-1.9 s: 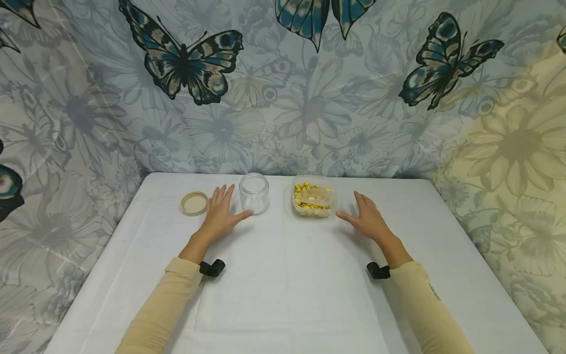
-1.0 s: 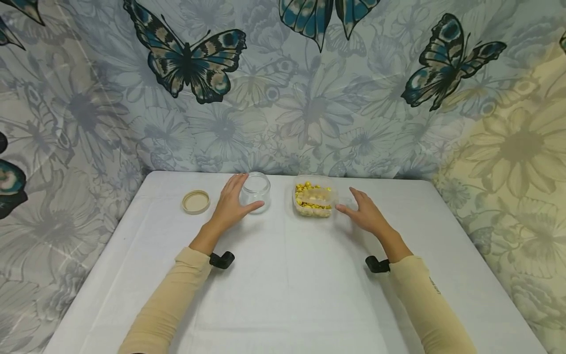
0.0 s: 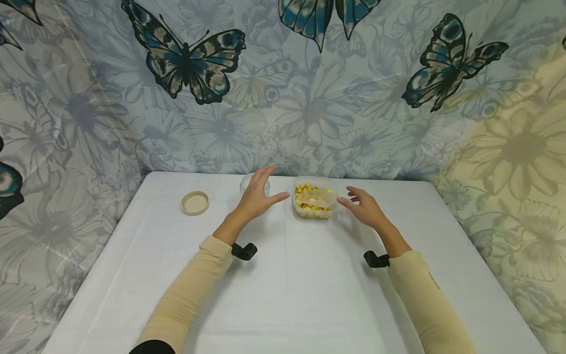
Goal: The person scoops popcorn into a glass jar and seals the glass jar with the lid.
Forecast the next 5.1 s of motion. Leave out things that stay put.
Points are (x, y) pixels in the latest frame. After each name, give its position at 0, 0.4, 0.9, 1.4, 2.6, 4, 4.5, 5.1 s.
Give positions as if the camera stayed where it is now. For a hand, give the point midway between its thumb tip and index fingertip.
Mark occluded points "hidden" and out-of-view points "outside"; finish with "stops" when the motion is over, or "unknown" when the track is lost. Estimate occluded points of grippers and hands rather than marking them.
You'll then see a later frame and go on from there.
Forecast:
translucent plastic scoop: (325, 199) (325, 199) (325, 199) (324, 198) (344, 184) (331, 197) stops
left hand: (289, 180) (300, 183) (306, 190) (306, 193) (309, 197) stops
right hand: (351, 192) (353, 192) (353, 195) (352, 198) (368, 171) (351, 188) stops

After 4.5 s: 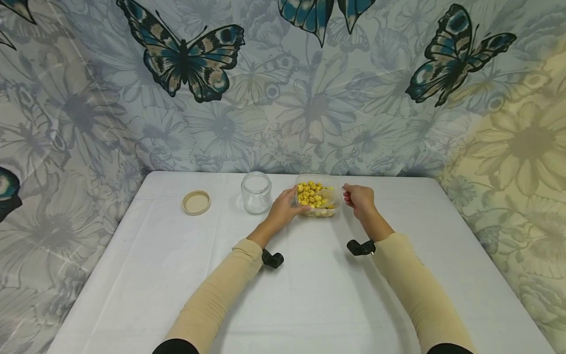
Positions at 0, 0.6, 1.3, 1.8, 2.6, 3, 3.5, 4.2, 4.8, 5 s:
right hand: (353, 186) (357, 185) (355, 187) (355, 187) (362, 186) (365, 183) (365, 183) (365, 182) (364, 179) (363, 176)

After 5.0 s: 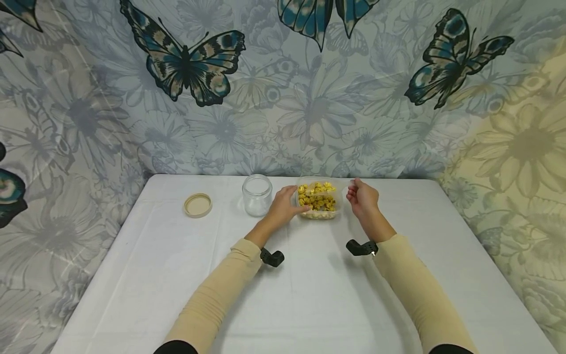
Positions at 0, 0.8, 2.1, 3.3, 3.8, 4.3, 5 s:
translucent plastic scoop: (327, 189) (323, 181) (294, 175) (284, 171) stops
left hand: (311, 196) (306, 181) (265, 179) (262, 189) stops
right hand: (363, 178) (358, 170) (327, 164) (309, 151) (301, 146) (305, 147) (307, 149)

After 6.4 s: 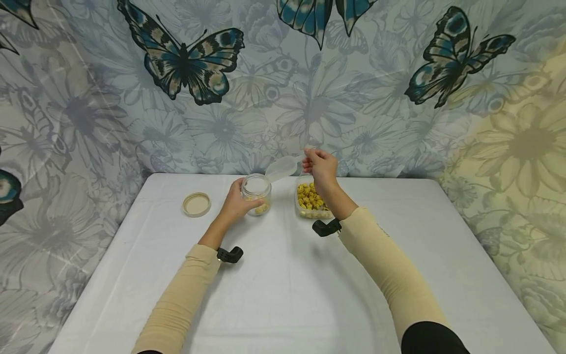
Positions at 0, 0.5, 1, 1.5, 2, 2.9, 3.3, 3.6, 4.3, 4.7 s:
translucent plastic scoop: (285, 167) (288, 166) (293, 164) (304, 161) (314, 158) (336, 161) (339, 165) (340, 170) (335, 171) (335, 172)
left hand: (260, 189) (261, 189) (260, 183) (264, 172) (278, 169) (305, 184) (308, 191) (308, 195) (310, 198) (311, 199)
right hand: (314, 149) (319, 149) (325, 147) (336, 143) (344, 140) (358, 144) (363, 149) (364, 153) (352, 155) (352, 156)

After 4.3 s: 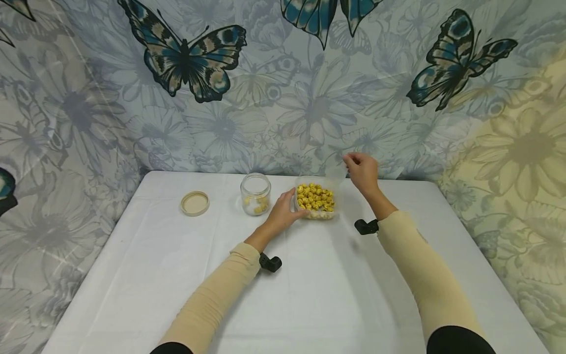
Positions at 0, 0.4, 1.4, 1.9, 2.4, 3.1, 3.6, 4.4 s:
translucent plastic scoop: (335, 172) (335, 172) (332, 185) (330, 187) (331, 191) (329, 196) stops
right hand: (353, 156) (352, 157) (349, 164) (350, 170) (353, 177) (353, 187) stops

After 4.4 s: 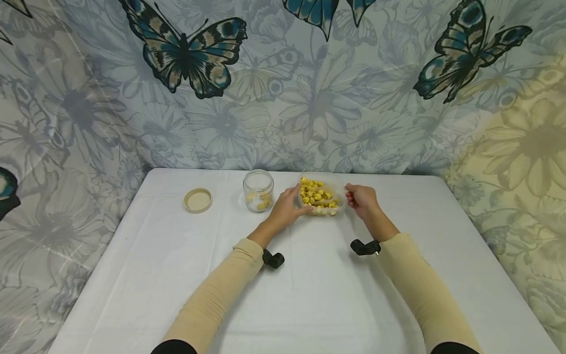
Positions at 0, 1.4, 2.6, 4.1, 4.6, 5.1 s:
right hand: (354, 186) (363, 187) (366, 182) (366, 181) (365, 181) (364, 176)

